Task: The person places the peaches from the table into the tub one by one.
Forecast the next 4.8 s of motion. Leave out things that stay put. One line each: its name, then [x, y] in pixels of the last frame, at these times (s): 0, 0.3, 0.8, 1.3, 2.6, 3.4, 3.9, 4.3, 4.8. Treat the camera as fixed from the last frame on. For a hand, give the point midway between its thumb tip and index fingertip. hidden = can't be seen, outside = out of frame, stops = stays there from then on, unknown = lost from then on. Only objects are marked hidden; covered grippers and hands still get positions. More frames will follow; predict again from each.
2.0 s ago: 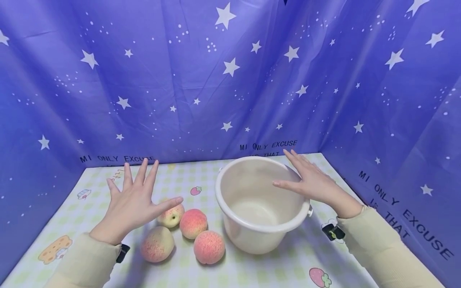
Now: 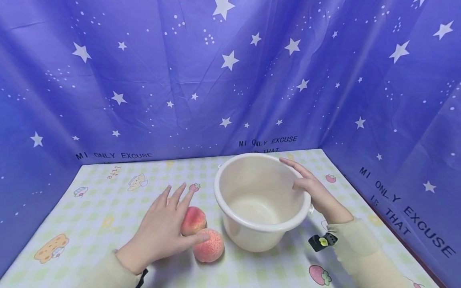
pink speckled peach: [209, 246] [209, 246] [209, 246] [211, 246] [212, 238] [207, 228] [205, 222] [201, 218] [200, 212]
left hand: [207, 210] [220, 228] [220, 247] [219, 244] [220, 240] [215, 229] [213, 223] [210, 219] [208, 213]

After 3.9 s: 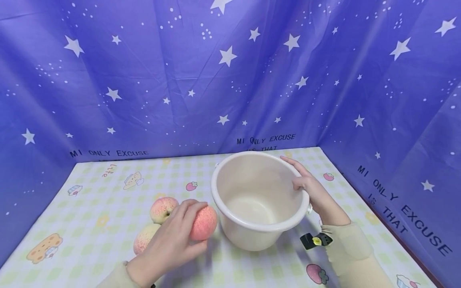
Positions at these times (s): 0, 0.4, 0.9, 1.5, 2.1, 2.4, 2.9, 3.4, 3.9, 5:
pink speckled peach: [202, 222] [198, 218] [197, 212] [198, 208] [195, 202] [197, 197] [197, 191] [197, 185] [200, 181] [212, 177]
left hand: [210, 223] [207, 219] [205, 212] [207, 209] [205, 201] [206, 196] [206, 191] [206, 186] [209, 181] [222, 177]

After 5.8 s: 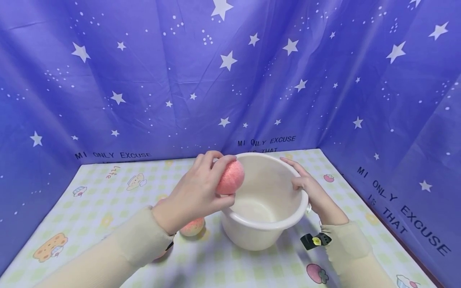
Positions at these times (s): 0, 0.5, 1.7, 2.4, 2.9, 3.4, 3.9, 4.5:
pink speckled peach: [228, 176] [238, 176] [249, 171] [257, 178] [256, 221] stops
left hand: [237, 177] [246, 177] [260, 170] [267, 178] [265, 179] [259, 178] [250, 177] [237, 173]

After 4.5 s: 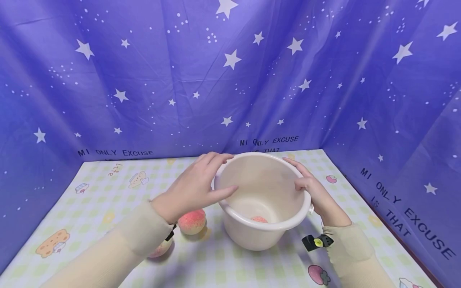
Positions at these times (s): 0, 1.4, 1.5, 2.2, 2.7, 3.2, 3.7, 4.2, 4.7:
left hand: [240, 173] [220, 171] [219, 172] [213, 179] [214, 183] [214, 186] [212, 190] [211, 194] [210, 197]

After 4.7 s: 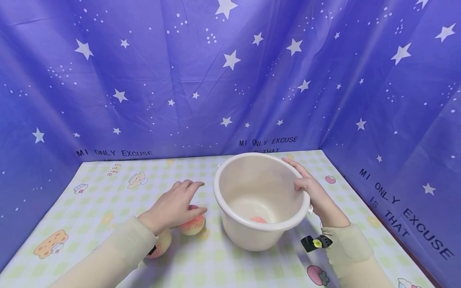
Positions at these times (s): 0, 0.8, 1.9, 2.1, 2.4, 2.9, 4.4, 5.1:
red and yellow peach: [192, 221] [192, 221] [192, 219] [193, 219] [192, 220] [192, 221] [194, 217] [198, 212]
left hand: [209, 198] [208, 205] [207, 218] [207, 219] [205, 226] [202, 227] [204, 220] [210, 215]

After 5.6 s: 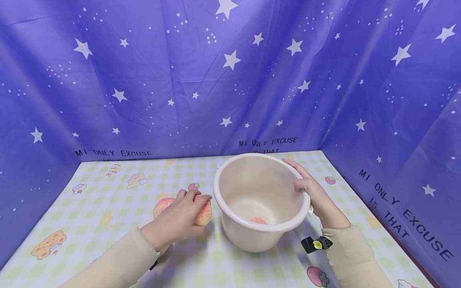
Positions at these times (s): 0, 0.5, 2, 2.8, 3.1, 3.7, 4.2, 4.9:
red and yellow peach: [200, 211] [199, 210] [200, 205] [200, 203] [199, 199] [198, 195] [198, 191] [199, 187]
left hand: [212, 214] [212, 213] [212, 205] [212, 202] [211, 200] [210, 194] [210, 190] [212, 186]

